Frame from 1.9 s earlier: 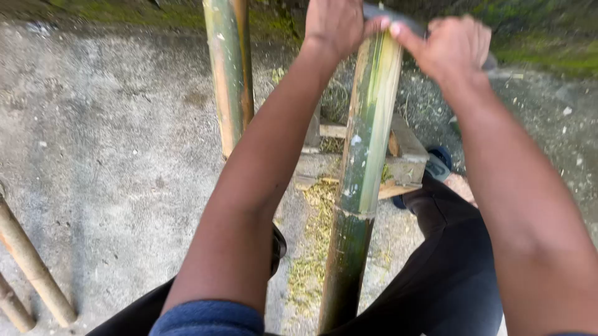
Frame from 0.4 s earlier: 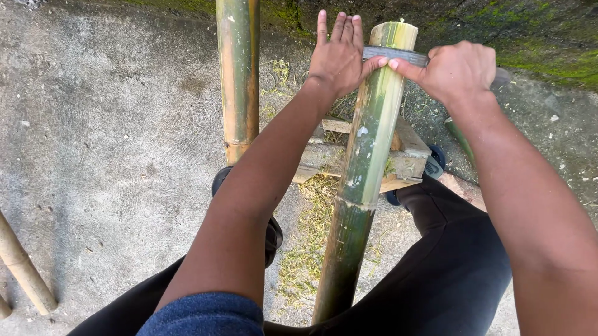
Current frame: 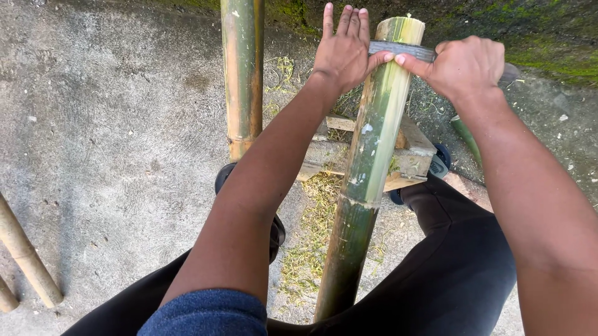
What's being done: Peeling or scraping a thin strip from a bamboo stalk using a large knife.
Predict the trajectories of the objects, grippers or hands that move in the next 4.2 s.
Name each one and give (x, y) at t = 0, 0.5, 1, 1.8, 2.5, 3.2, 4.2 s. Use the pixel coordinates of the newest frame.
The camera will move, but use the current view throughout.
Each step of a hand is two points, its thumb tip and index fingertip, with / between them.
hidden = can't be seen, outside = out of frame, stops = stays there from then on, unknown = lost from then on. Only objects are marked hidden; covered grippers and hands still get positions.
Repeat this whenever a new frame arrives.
large knife with wooden handle: (422, 54) (426, 35) (429, 26) (411, 99) (416, 75) (419, 66) (425, 36)
left hand: (392, 54)/(364, 9) (396, 39)/(365, 5) (405, 24)/outside (380, 98)/(352, 50) (385, 77)/(358, 29) (389, 63)/(359, 14) (397, 37)/(361, 20)
right hand: (399, 68)/(440, 70) (408, 49)/(446, 50) (415, 36)/(449, 49) (386, 110)/(431, 112) (392, 90)/(437, 91) (396, 77)/(440, 82) (407, 51)/(449, 56)

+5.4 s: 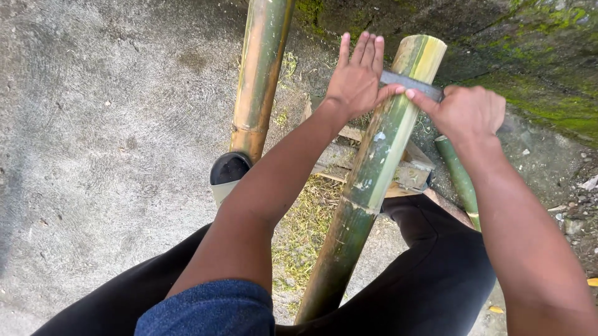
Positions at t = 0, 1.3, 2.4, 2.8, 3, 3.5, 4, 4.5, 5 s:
large knife with wooden handle: (430, 91) (436, 75) (457, 40) (419, 114) (419, 111) (424, 89) (428, 73) (435, 51) (445, 47)
left hand: (405, 88)/(381, 37) (407, 72)/(383, 22) (432, 42)/(389, 38) (389, 112)/(373, 62) (389, 110)/(372, 61) (395, 84)/(375, 36) (398, 71)/(378, 22) (406, 51)/(376, 41) (421, 42)/(391, 41)
right hand: (410, 101)/(448, 114) (416, 84)/(457, 97) (440, 55)/(477, 69) (394, 123)/(440, 131) (394, 120)/(441, 129) (403, 97)/(444, 107) (410, 84)/(449, 92) (413, 60)/(456, 68) (430, 56)/(465, 67)

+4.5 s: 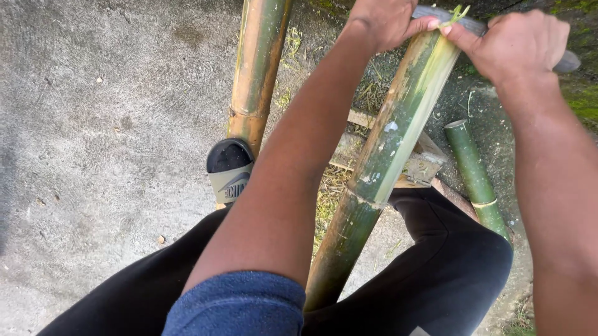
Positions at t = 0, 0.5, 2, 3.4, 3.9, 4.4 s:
large knife with wooden handle: (472, 26) (484, 21) (431, 125) (450, 92) (446, 109) (448, 112)
left hand: (439, 24)/(402, 12) (457, 14)/(420, 12) (398, 123)/(391, 70) (419, 87)/(404, 29) (411, 103)/(402, 49) (411, 106)/(401, 53)
right hand: (446, 35)/(493, 46) (465, 32)/(503, 45) (405, 136)/(455, 144) (426, 101)/(473, 115) (422, 116)/(468, 130) (422, 124)/(468, 135)

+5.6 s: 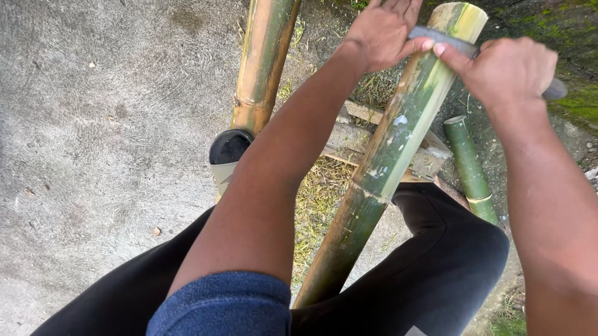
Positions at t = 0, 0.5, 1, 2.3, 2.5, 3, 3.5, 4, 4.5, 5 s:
large knife with wooden handle: (464, 49) (472, 25) (539, 53) (531, 157) (525, 160) (533, 159) (553, 161) (529, 152) (523, 152) (522, 149)
thick partly peeled bamboo stalk: (382, 168) (382, 168) (382, 168) (382, 168) (382, 168) (382, 168) (382, 168) (379, 192) (371, 187) (379, 183)
thin bamboo shaving: hidden hidden hidden (447, 28) outside hidden hidden hidden hidden hidden
left hand: (432, 42)/outside (440, 22)/(407, 13) (453, 6)/outside (446, 43)/(438, 60) outside (531, 137)/(500, 88) (407, 74)/(434, 43) (456, 114)/(432, 41) (452, 115)/(411, 76) (450, 121)/(417, 67)
right hand: (438, 62)/(485, 77) (455, 40)/(499, 48) (566, 15)/(531, 73) (519, 150)/(491, 165) (523, 149)/(489, 161) (492, 184)/(492, 186) (520, 172)/(510, 186) (499, 147)/(497, 162) (497, 149)/(488, 151) (495, 147)/(486, 149)

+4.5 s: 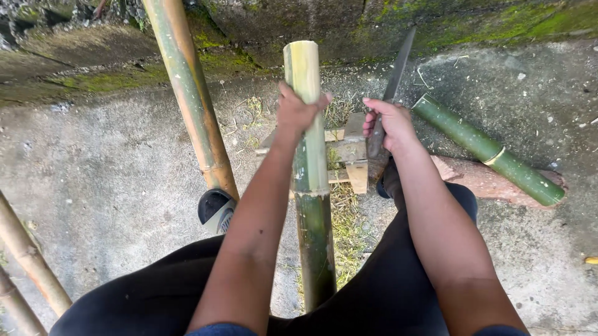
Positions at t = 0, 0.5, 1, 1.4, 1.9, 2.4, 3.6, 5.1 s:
large knife with wooden handle: (391, 91) (391, 90) (414, 55) (390, 42) (368, 30) (358, 24) (355, 85) (342, 86)
thick partly peeled bamboo stalk: (311, 175) (309, 169) (351, 191) (340, 193) (344, 191) (343, 185) (326, 178) (326, 178)
left hand: (323, 95)/(283, 86) (325, 99)/(279, 79) (353, 205)/(316, 183) (342, 205)/(306, 182) (340, 188)/(305, 173) (337, 181)/(306, 175) (319, 152)/(287, 142) (326, 89)/(292, 59)
right hand: (367, 100)/(368, 105) (365, 100)/(367, 104) (375, 66)/(393, 77) (356, 67)/(373, 73) (339, 67)/(357, 69) (331, 57)/(350, 64) (351, 93)/(372, 112) (331, 102)/(364, 101)

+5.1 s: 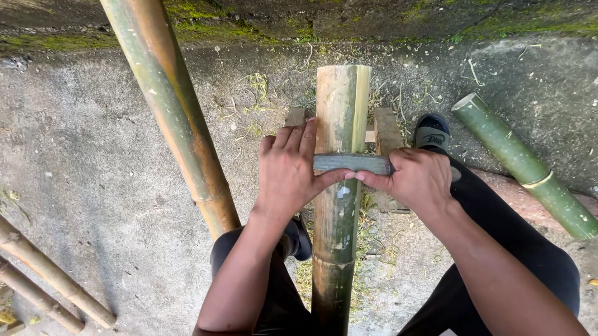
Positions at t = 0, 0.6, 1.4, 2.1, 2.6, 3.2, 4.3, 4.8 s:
large knife with wooden handle: (374, 165) (375, 157) (375, 160) (377, 153) (377, 151) (380, 141) (378, 118) (375, 87)
left hand: (352, 177)/(307, 121) (353, 171)/(315, 117) (353, 173)/(312, 115) (354, 169)/(318, 111) (354, 165)/(319, 111) (355, 158)/(322, 117) (352, 131)/(321, 92) (349, 96)/(319, 47)
right hand: (357, 181)/(399, 176) (357, 173)/(398, 169) (358, 176)/(399, 167) (355, 170)/(397, 163) (356, 168)/(401, 164) (358, 158)/(401, 156) (355, 134)/(400, 136) (355, 105)/(400, 111)

